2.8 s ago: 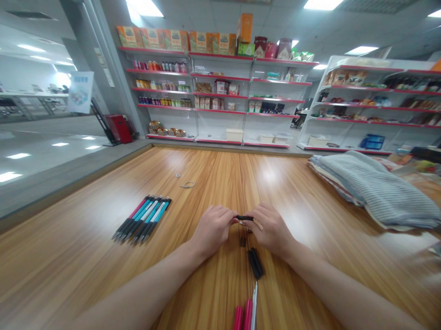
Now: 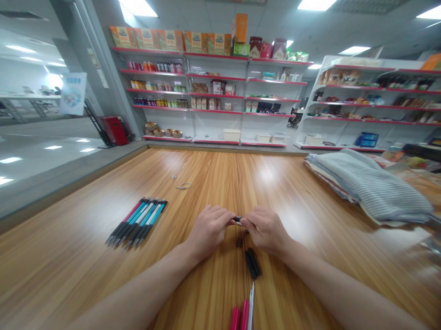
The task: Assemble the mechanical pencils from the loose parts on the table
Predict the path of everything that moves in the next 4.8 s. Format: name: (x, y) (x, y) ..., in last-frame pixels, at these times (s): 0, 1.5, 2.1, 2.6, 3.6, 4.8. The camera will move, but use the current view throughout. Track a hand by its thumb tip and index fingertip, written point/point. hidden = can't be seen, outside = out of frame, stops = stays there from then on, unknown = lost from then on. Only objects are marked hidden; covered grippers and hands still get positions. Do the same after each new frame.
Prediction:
small silver pencil tip: hidden hidden (251, 214) (245, 216) (245, 219) (245, 223)
right hand: (244, 221)/(251, 230) (249, 234)/(249, 231) (253, 216)/(252, 217) (248, 220)/(245, 217) (248, 221)/(253, 230) (251, 226)/(254, 233)

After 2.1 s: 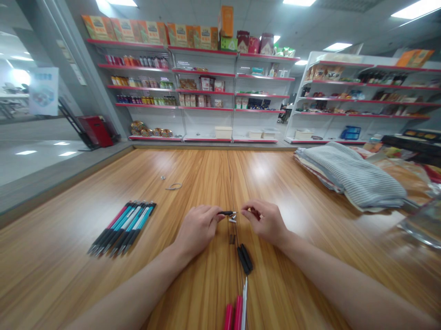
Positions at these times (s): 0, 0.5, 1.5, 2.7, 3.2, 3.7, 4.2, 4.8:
red mechanical pencil with black grip: (221, 213) (226, 213) (222, 215) (225, 218) (217, 213) (231, 215) (231, 219) (234, 219)
small silver pencil tip: (243, 210) (237, 213) (237, 216) (237, 220) (233, 220) hidden hidden hidden
right hand: (244, 212)/(244, 213) (239, 216)/(237, 214) (240, 218)/(245, 226) (243, 222)/(246, 229) (242, 221)/(239, 221) (238, 217)/(235, 210) (236, 228)/(231, 222) (239, 225)/(239, 225)

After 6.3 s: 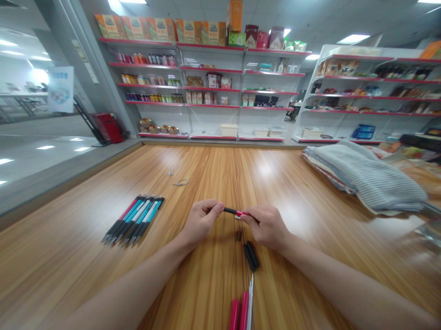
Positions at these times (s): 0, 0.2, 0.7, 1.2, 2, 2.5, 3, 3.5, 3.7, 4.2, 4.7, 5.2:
red mechanical pencil with black grip: (240, 214) (243, 211) (243, 215) (243, 217) (242, 211) (240, 212) (225, 199) (85, 206) (84, 216) (107, 215) (110, 218) (110, 218)
left hand: (225, 205)/(215, 219) (229, 207)/(223, 218) (231, 212)/(227, 224) (229, 211)/(220, 226) (224, 208)/(217, 222) (228, 217)/(236, 213) (212, 211)/(221, 208) (114, 206)/(113, 209) (111, 216)/(110, 218) (123, 212)/(121, 211) (131, 208)/(126, 201) (149, 218)/(157, 201)
right hand: (244, 217)/(242, 218) (245, 215)/(242, 214) (244, 219)/(245, 223) (244, 221)/(246, 225) (243, 216)/(241, 216) (246, 215)/(241, 210) (260, 205)/(254, 197) (262, 202)/(255, 198) (260, 203)/(255, 199) (259, 204)/(254, 202) stops

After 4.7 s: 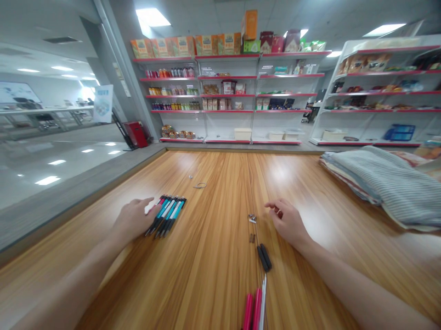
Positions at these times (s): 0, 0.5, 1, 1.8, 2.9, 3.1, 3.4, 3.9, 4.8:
red pencil barrel with black clip: (248, 313) (248, 313) (248, 313) (248, 313) (239, 314) (236, 301) (230, 264) stops
left hand: (160, 206)/(155, 200) (174, 216)/(180, 201) (173, 217)/(181, 202) (174, 214)/(178, 199) (244, 304)/(236, 310) (239, 286)/(234, 293) (235, 265)/(231, 268) (233, 262)/(237, 259) (232, 260)/(236, 267)
right hand: (272, 210)/(266, 208) (271, 210)/(265, 208) (272, 211)/(266, 210) (269, 213)/(264, 212) (263, 221)/(257, 221) (263, 221)/(258, 221) (261, 223)/(258, 223) (260, 226)/(257, 226) (259, 249)/(257, 249)

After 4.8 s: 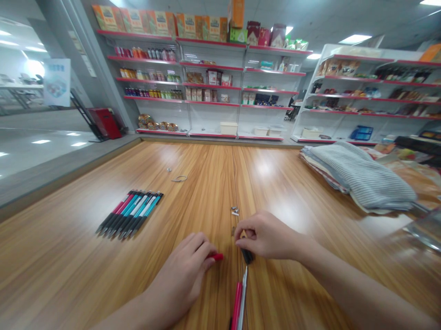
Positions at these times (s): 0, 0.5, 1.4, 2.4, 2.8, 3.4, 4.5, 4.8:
red pencil barrel with black clip: (212, 258) (202, 246) (200, 242) (193, 245) (193, 245) (195, 252) (196, 254) (196, 256)
red pencil barrel with black clip: (237, 306) (237, 306) (237, 306) (228, 309) (224, 309) stops
thin white lead tube: (243, 298) (243, 298) (243, 298) (243, 309) (241, 313) (226, 228) stops
left hand: (212, 256)/(217, 262) (205, 240)/(205, 229) (200, 225)/(200, 226) (201, 225)/(206, 224) (202, 225)/(206, 224) (207, 233)/(214, 239) (209, 235)/(217, 241) (210, 237)/(217, 244)
right hand: (241, 241)/(238, 242) (238, 226)/(237, 227) (240, 220)/(237, 216) (255, 301)/(250, 299) (257, 302)/(250, 298) (245, 224)/(245, 227) (246, 218)/(245, 225) (245, 215)/(244, 223)

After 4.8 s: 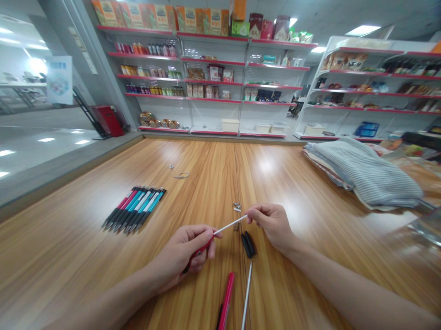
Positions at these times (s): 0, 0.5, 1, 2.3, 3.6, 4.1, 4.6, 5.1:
thin white lead tube: (230, 225) (227, 236) (226, 226) (229, 230) (227, 234) (226, 230) stops
small metal spring: hidden hidden (244, 211) (246, 215) (238, 227) (235, 221) stops
left hand: (212, 232)/(220, 239) (217, 238)/(220, 255) (215, 236)/(213, 252) (219, 239)/(213, 256) (220, 241)/(212, 259) (217, 238)/(211, 257) (216, 235)/(212, 253) (217, 236)/(212, 254)
right hand: (248, 211)/(246, 219) (241, 223)/(245, 232) (245, 213)/(244, 216) (251, 212)/(249, 216) (248, 225)/(241, 226) (253, 211)/(250, 210) (247, 220)/(243, 219) (252, 245)/(238, 247)

